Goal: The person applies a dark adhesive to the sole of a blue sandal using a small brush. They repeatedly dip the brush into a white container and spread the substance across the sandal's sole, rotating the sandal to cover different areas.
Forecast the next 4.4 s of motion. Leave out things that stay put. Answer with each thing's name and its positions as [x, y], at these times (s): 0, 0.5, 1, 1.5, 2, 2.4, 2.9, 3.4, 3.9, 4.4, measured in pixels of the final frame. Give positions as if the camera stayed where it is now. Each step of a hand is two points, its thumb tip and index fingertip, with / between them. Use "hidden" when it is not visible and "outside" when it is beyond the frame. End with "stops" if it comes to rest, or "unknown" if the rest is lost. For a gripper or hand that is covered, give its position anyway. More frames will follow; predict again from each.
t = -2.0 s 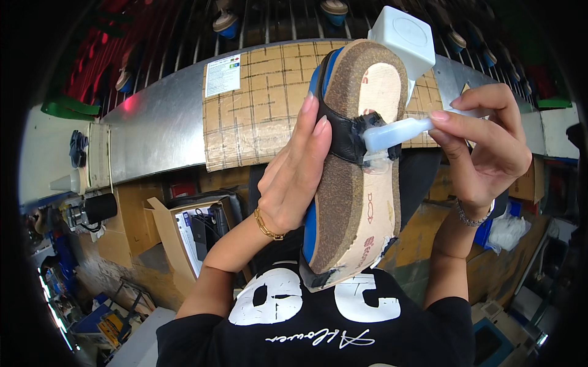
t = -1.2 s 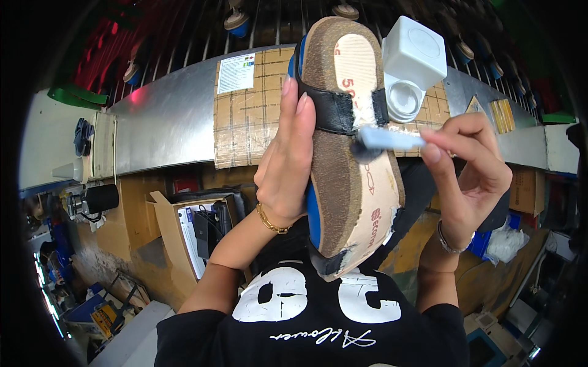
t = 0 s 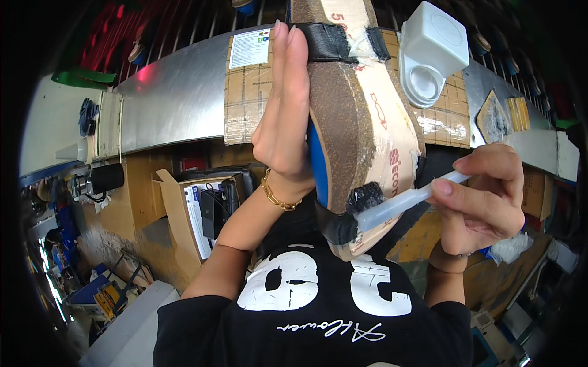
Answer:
blue sandal with cork sole and black straps: [358, 124] [345, 114] [349, 115] [338, 109] [333, 118] [330, 132] [322, 143] [289, 112] [292, 113] [343, 123]
small white brush with black bristles: [415, 196] [415, 152] [412, 166] [394, 183] [375, 194] [395, 170] [405, 167] [460, 157] [444, 97] [476, 85]
left hand: [341, 83]/[291, 31] [335, 80]/[278, 32] [346, 80]/[283, 24] [331, 74]/[270, 25] [325, 93]/[288, 45] [337, 99]/[320, 47] [344, 107]/[328, 54] [313, 145]/[302, 81] [237, 68]/[329, 68] [291, 71]/[353, 85]
right hand: [424, 193]/[429, 184] [422, 153]/[425, 135] [414, 166]/[423, 148] [404, 188]/[405, 178] [389, 194]/[384, 185] [397, 178]/[405, 164] [405, 170]/[413, 148] [452, 154]/[457, 136] [453, 99]/[454, 100] [478, 94]/[486, 83]

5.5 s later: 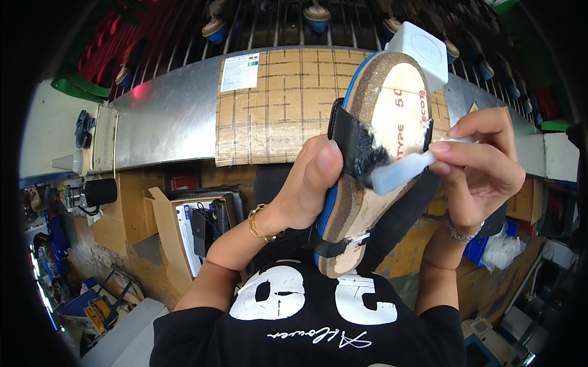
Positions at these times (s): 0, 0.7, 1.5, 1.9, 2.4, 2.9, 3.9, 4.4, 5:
blue sandal with cork sole and black straps: [377, 156] [356, 152] [342, 161] [333, 160] [330, 153] [281, 120] [336, 145] [340, 155] [326, 148]
small white brush with black bristles: [424, 160] [406, 125] [390, 178] [390, 185] [391, 135] [382, 166] [375, 230] [375, 211] [379, 195]
left hand: [322, 145]/[387, 156] [289, 98]/[368, 103] [273, 85]/[362, 93] [254, 77]/[348, 80] [224, 91]/[332, 77] [186, 97]/[261, 54] [300, 59]/[356, 79] [318, 69]/[359, 84] [298, 71]/[348, 90]
right hand: [426, 165]/[435, 144] [414, 133]/[424, 114] [402, 179]/[401, 161] [399, 193]/[399, 170] [400, 146]/[397, 127] [388, 173]/[390, 156] [379, 213]/[379, 197] [378, 208]/[377, 195] [385, 189]/[382, 177]

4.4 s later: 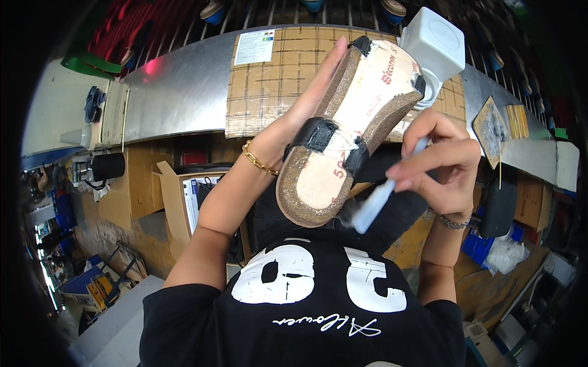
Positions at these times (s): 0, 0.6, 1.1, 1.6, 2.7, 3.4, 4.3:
blue sandal with cork sole and black straps: [354, 128] [339, 121] [212, 45] [166, 28] [153, 32] stops
blue sandal with cork sole and black straps: [212, 11] [212, 11] [212, 11] [212, 11] [260, 41] [366, 140] [386, 150]
small white brush with black bristles: [388, 186] [393, 169] [435, 77] [441, 107] [437, 100] [455, 109] [459, 118]
left hand: [334, 41]/[375, 61] [314, 41]/[364, 66] [177, 44]/[202, 36] [146, 38]/[159, 31] [247, 72]/[251, 6] [347, 119]/[330, 79] [355, 136]/[370, 93]
right hand: [390, 184]/[391, 169] [399, 163]/[397, 151] [425, 89]/[425, 78] [428, 111]/[431, 102] [444, 107]/[446, 100] [458, 119]/[470, 104] [461, 125]/[471, 106]

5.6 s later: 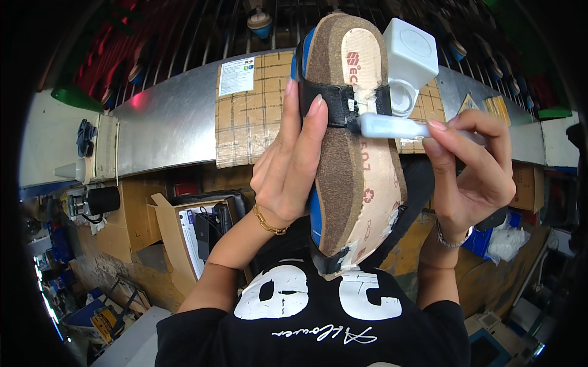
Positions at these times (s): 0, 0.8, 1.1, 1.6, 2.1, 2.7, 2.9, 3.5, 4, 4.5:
blue sandal with cork sole and black straps: [351, 147] [338, 145] [343, 144] [341, 144] [328, 135] [334, 140] [332, 138] [324, 136] [316, 159] [304, 163]
small white brush with black bristles: [418, 130] [392, 204] [415, 156] [389, 220] [387, 182] [383, 209] [384, 181] [369, 195] [372, 206] [380, 192]
left hand: [329, 132]/[313, 92] [322, 112]/[287, 73] [330, 117]/[295, 79] [326, 109]/[289, 64] [317, 108]/[275, 62] [318, 108]/[287, 57] [313, 107]/[281, 56] [301, 111]/[289, 66] [332, 129]/[319, 81] [329, 133]/[319, 85]
right hand: [418, 142]/[430, 121] [403, 206]/[399, 194] [413, 175]/[419, 159] [400, 211]/[403, 192] [391, 181]/[393, 161] [394, 203]/[391, 185] [389, 190]/[391, 170] [373, 207]/[369, 196] [384, 202]/[383, 188] [382, 201]/[386, 179]

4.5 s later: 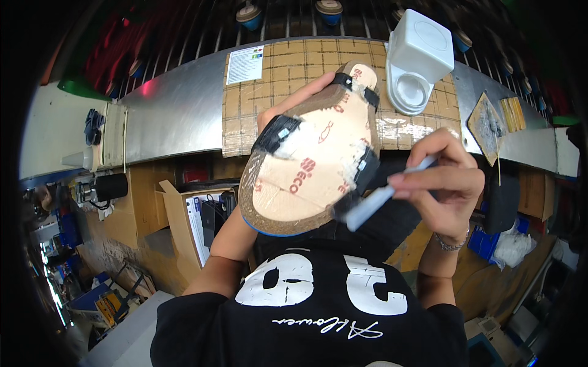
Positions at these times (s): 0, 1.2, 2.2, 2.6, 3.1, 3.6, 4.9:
blue sandal with cork sole and black straps: [311, 156] [353, 142] [368, 151] [354, 144] [358, 150] [343, 148] [327, 144]
small white brush with black bristles: [388, 191] [435, 115] [417, 147] [399, 123] [406, 131] [391, 173] [390, 116]
left hand: [337, 125]/[328, 75] [289, 91]/[363, 103] [294, 91]/[383, 101] [276, 77]/[375, 92] [284, 74]/[378, 89] [263, 71]/[355, 75] [234, 73]/[326, 64]
right hand: [389, 201]/[394, 178] [438, 120]/[446, 105] [422, 145]/[427, 125] [408, 129]/[414, 113] [407, 133]/[414, 114] [400, 174]/[401, 155] [406, 118]/[404, 106]

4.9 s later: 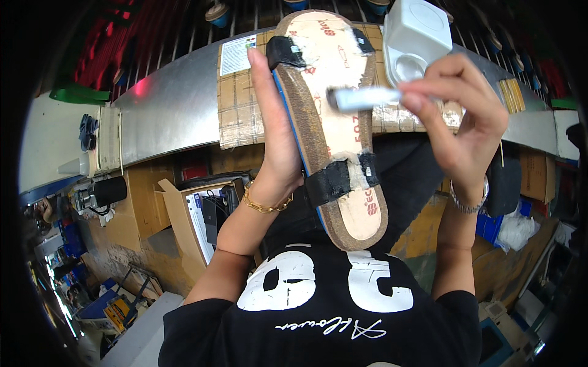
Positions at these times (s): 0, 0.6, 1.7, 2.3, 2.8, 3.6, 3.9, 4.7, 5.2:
blue sandal with cork sole and black straps: [329, 127] [277, 95] [333, 124] [340, 128] [333, 122] [325, 125] [274, 116] [153, 47] outside
small white brush with black bristles: [393, 95] [391, 161] [389, 211] [414, 195] [395, 135] [372, 102] [417, 36] [435, 75] [459, 72]
left hand: [228, 58]/[323, 47] [191, 101]/[200, 53] [280, 38]/[351, 48] [284, 37]/[361, 54] [265, 34]/[352, 48] [259, 45]/[346, 55] [217, 58]/[295, 52] [133, 62]/[150, 53] outside
right hand: [410, 97]/[407, 85] [395, 169]/[401, 147] [392, 200]/[395, 178] [410, 193]/[413, 170] [405, 129]/[409, 120] [384, 101]/[387, 92] [419, 45]/[409, 29] [435, 75]/[428, 63] [466, 66]/[455, 65]

